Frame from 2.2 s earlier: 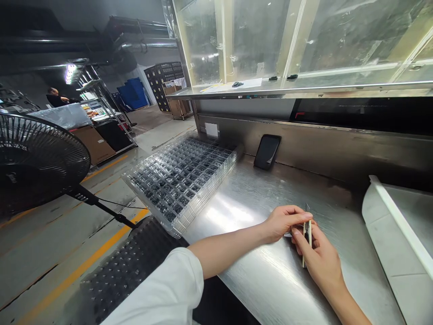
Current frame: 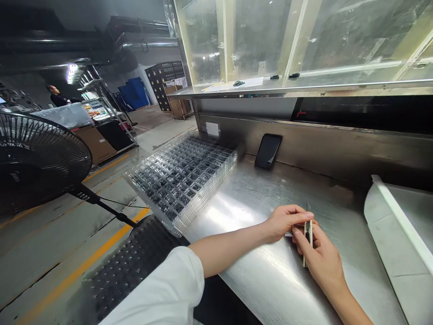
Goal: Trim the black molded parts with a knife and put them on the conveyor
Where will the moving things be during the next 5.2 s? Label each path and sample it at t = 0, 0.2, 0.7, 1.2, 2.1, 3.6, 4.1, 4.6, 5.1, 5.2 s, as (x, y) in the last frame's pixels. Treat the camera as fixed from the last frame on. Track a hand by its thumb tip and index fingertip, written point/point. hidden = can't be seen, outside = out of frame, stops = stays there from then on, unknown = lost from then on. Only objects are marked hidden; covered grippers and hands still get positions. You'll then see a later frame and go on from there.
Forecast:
cream-handled trimming knife: (311, 229) (311, 230) (311, 229) (310, 229) (310, 229) (309, 228) (309, 230) (341, 265) (308, 244) (308, 243)
left hand: (317, 215)/(307, 220) (317, 215)/(308, 220) (316, 215)/(307, 219) (318, 216)/(307, 219) (317, 216)/(307, 219) (320, 217)/(309, 222) (292, 197)/(290, 197) (293, 201)/(286, 193) (329, 237)/(324, 241) (328, 238)/(325, 244)
right hand: (293, 227)/(294, 232) (293, 227)/(294, 232) (294, 227)/(294, 228) (293, 228)/(293, 227) (294, 226)/(294, 230) (295, 227)/(293, 229) (300, 232)/(299, 217) (340, 268)/(323, 247) unknown

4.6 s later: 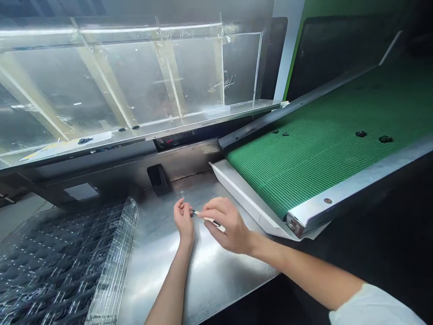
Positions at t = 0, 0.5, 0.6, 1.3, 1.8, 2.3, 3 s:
small black molded part: (286, 134) hidden hidden hidden (267, 135) hidden hidden
left hand: (187, 203)/(183, 200) (210, 207)/(212, 211) (210, 208)/(213, 212) (210, 207)/(213, 212) (211, 208)/(214, 213) (198, 200)/(208, 205) (213, 206)/(216, 213)
right hand: (210, 221)/(198, 218) (270, 142)/(268, 141) (277, 134)/(274, 133) (268, 139)/(261, 137) (269, 141)/(266, 142) (211, 204)/(210, 208) (358, 136)/(352, 135)

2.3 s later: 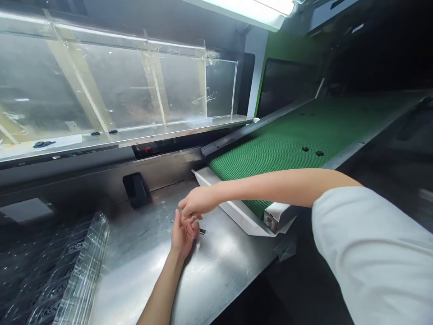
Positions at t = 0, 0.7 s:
left hand: (183, 208)/(192, 213) (198, 213)/(200, 220)
right hand: (196, 211)/(195, 215) (308, 148)/(304, 147)

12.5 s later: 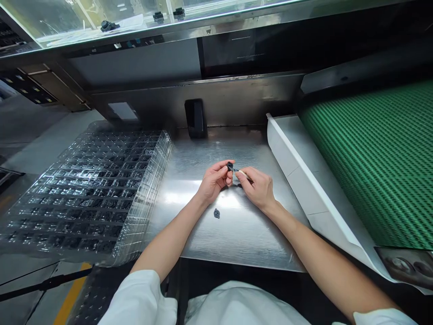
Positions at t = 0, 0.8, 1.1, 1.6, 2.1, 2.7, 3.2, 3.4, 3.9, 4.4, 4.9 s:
cream-handled trimming knife: (244, 175) (248, 171) (235, 187) (221, 211) (251, 169) (249, 173) (247, 175) (245, 176) (244, 176) stops
round black molded part: (216, 213) (216, 213) (216, 213) (227, 194) (238, 174) (235, 175) (233, 173) (236, 172) (234, 171) (229, 167) (228, 167)
left hand: (230, 167)/(234, 162) (229, 166)/(233, 162) (219, 160)/(220, 158) (213, 156)/(209, 160) (233, 169)/(235, 169) (235, 169)/(237, 169) (230, 170)/(235, 169) (235, 171)/(239, 170) (235, 171)/(238, 170) (228, 166)/(231, 164) (227, 165)/(231, 164)
right hand: (238, 172)/(239, 178) (244, 170)/(243, 176) (226, 190)/(226, 186) (215, 215)/(216, 213) (239, 169)/(238, 173) (237, 171)/(237, 176) (237, 173)/(241, 181) (237, 174)/(239, 182) (236, 174)/(236, 180) stops

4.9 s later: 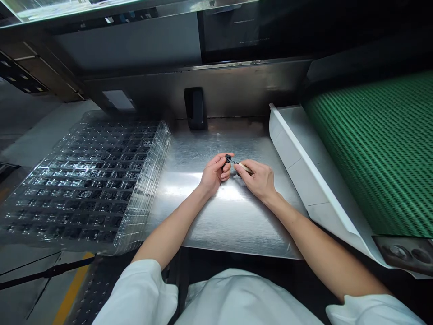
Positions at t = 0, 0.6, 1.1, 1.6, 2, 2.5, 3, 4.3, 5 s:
cream-handled trimming knife: (243, 167) (242, 168) (242, 167) (247, 168) (259, 164) (249, 164) (239, 170) (234, 171) (262, 184)
left hand: (229, 157)/(232, 155) (229, 157)/(232, 156) (229, 157)/(233, 156) (236, 162)/(241, 163) (237, 161)/(234, 165) (222, 150)/(215, 154) (128, 137)/(134, 137) (82, 131)/(93, 117) (223, 168)/(221, 157)
right hand: (236, 164)/(239, 170) (236, 164)/(239, 171) (237, 163)/(239, 170) (236, 166)/(239, 173) (247, 160)/(248, 162) (243, 165)/(241, 159) (237, 172)/(232, 168) (233, 172)/(227, 171) (257, 177)/(251, 174)

